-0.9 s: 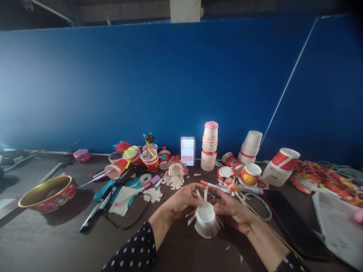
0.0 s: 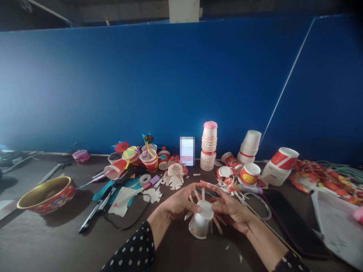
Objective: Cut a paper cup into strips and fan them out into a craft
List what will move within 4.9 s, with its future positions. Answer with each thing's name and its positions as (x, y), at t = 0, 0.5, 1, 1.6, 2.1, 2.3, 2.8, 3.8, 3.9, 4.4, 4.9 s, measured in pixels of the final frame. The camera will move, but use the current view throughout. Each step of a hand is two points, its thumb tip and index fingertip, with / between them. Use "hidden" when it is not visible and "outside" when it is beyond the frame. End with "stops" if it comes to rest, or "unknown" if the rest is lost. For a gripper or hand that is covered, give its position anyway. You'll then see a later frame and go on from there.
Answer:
white paper cup cut into strips: (204, 214) (203, 212) (203, 212) (201, 212) (200, 212) (200, 212) (200, 213) (197, 217) (197, 218) stops
left hand: (203, 213)/(206, 186) (201, 210)/(204, 186) (201, 209)/(202, 186) (201, 209)/(201, 187) (200, 213)/(202, 190) (201, 215)/(203, 189) (201, 218)/(203, 188) (198, 222)/(200, 206) (199, 223)/(199, 208) (197, 227)/(197, 207) (196, 229)/(196, 205)
right hand: (214, 207)/(207, 183) (213, 210)/(207, 182) (209, 212)/(207, 182) (207, 211)/(207, 182) (205, 215)/(205, 182) (205, 215)/(205, 182) (205, 220)/(206, 181) (204, 228)/(201, 185) (204, 229)/(200, 187) (203, 230)/(197, 190) (202, 231)/(197, 196)

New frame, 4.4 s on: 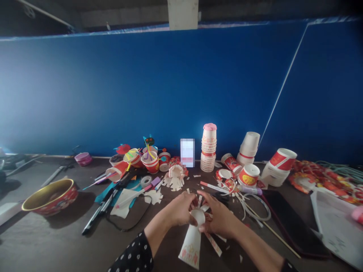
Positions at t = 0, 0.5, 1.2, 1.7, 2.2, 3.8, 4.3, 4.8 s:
left hand: (197, 228)/(197, 208) (197, 230)/(196, 206) (195, 226)/(193, 207) (196, 227)/(195, 222) (197, 231)/(196, 224) unknown
right hand: (203, 231)/(198, 192) (203, 232)/(198, 197) (202, 224)/(201, 226) (203, 224)/(200, 225) (205, 225)/(202, 228) (207, 227)/(203, 227) (208, 226)/(204, 224) (207, 228)/(205, 222)

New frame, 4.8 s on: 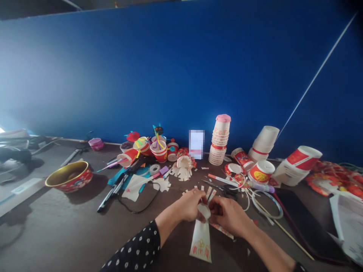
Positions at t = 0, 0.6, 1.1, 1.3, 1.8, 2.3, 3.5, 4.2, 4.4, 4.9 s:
left hand: (205, 223)/(206, 205) (205, 223)/(205, 207) (205, 224)/(205, 206) (205, 225)/(205, 206) (205, 225)/(204, 207) (206, 226)/(205, 207) (207, 227)/(201, 210) (209, 230)/(201, 213) (208, 228)/(199, 210) (207, 225)/(197, 218)
right hand: (214, 218)/(211, 213) (212, 219)/(209, 210) (212, 215)/(212, 211) (211, 216)/(211, 211) (212, 214)/(210, 214) (214, 219)/(210, 224) (211, 223)/(205, 217) (209, 222)/(205, 224) (209, 223)/(205, 222) (210, 223)/(200, 213)

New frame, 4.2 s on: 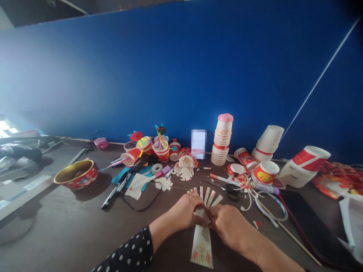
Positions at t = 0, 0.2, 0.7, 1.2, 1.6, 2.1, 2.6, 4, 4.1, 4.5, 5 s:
left hand: (211, 231)/(202, 214) (209, 229)/(201, 210) (209, 225)/(199, 218) (209, 228)/(201, 219) (206, 229)/(199, 216) (209, 228)/(200, 220) (207, 231)/(201, 216) (205, 230)/(199, 218) (204, 229)/(199, 214) (202, 224)/(197, 219) (202, 224)/(198, 222)
right hand: (211, 223)/(207, 224) (211, 223)/(207, 223) (211, 224)/(202, 213) (211, 223)/(204, 220) (212, 224)/(205, 216) (210, 225)/(199, 215) (209, 227)/(205, 222) (212, 225)/(198, 211) (212, 224)/(198, 208) (212, 221)/(198, 206) (211, 223)/(200, 211)

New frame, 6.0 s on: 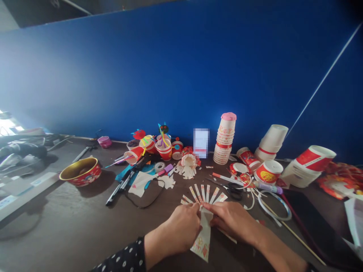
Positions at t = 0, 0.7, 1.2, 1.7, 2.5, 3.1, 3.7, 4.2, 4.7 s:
left hand: (200, 230)/(196, 230) (203, 223)/(198, 222) (203, 223)/(202, 210) (204, 219)/(200, 207) (203, 218)/(201, 214) stops
right hand: (214, 222)/(200, 204) (215, 219)/(205, 201) (213, 218)/(213, 209) (214, 221)/(213, 209) (212, 222)/(212, 207) (216, 217)/(217, 210) (213, 219)/(222, 222) (215, 221)/(218, 221) (213, 221)/(217, 224)

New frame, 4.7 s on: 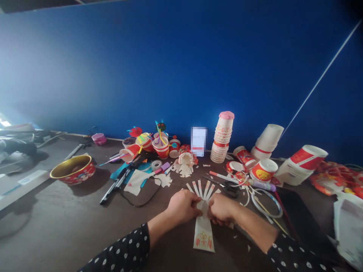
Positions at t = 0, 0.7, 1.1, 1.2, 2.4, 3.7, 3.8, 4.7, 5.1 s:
right hand: (209, 218)/(213, 221) (212, 215)/(218, 220) (212, 213)/(218, 219) (213, 213)/(217, 219) (211, 212)/(216, 217) (211, 208)/(214, 214) (211, 209)/(214, 214) (211, 207)/(216, 212) (209, 204)/(215, 210)

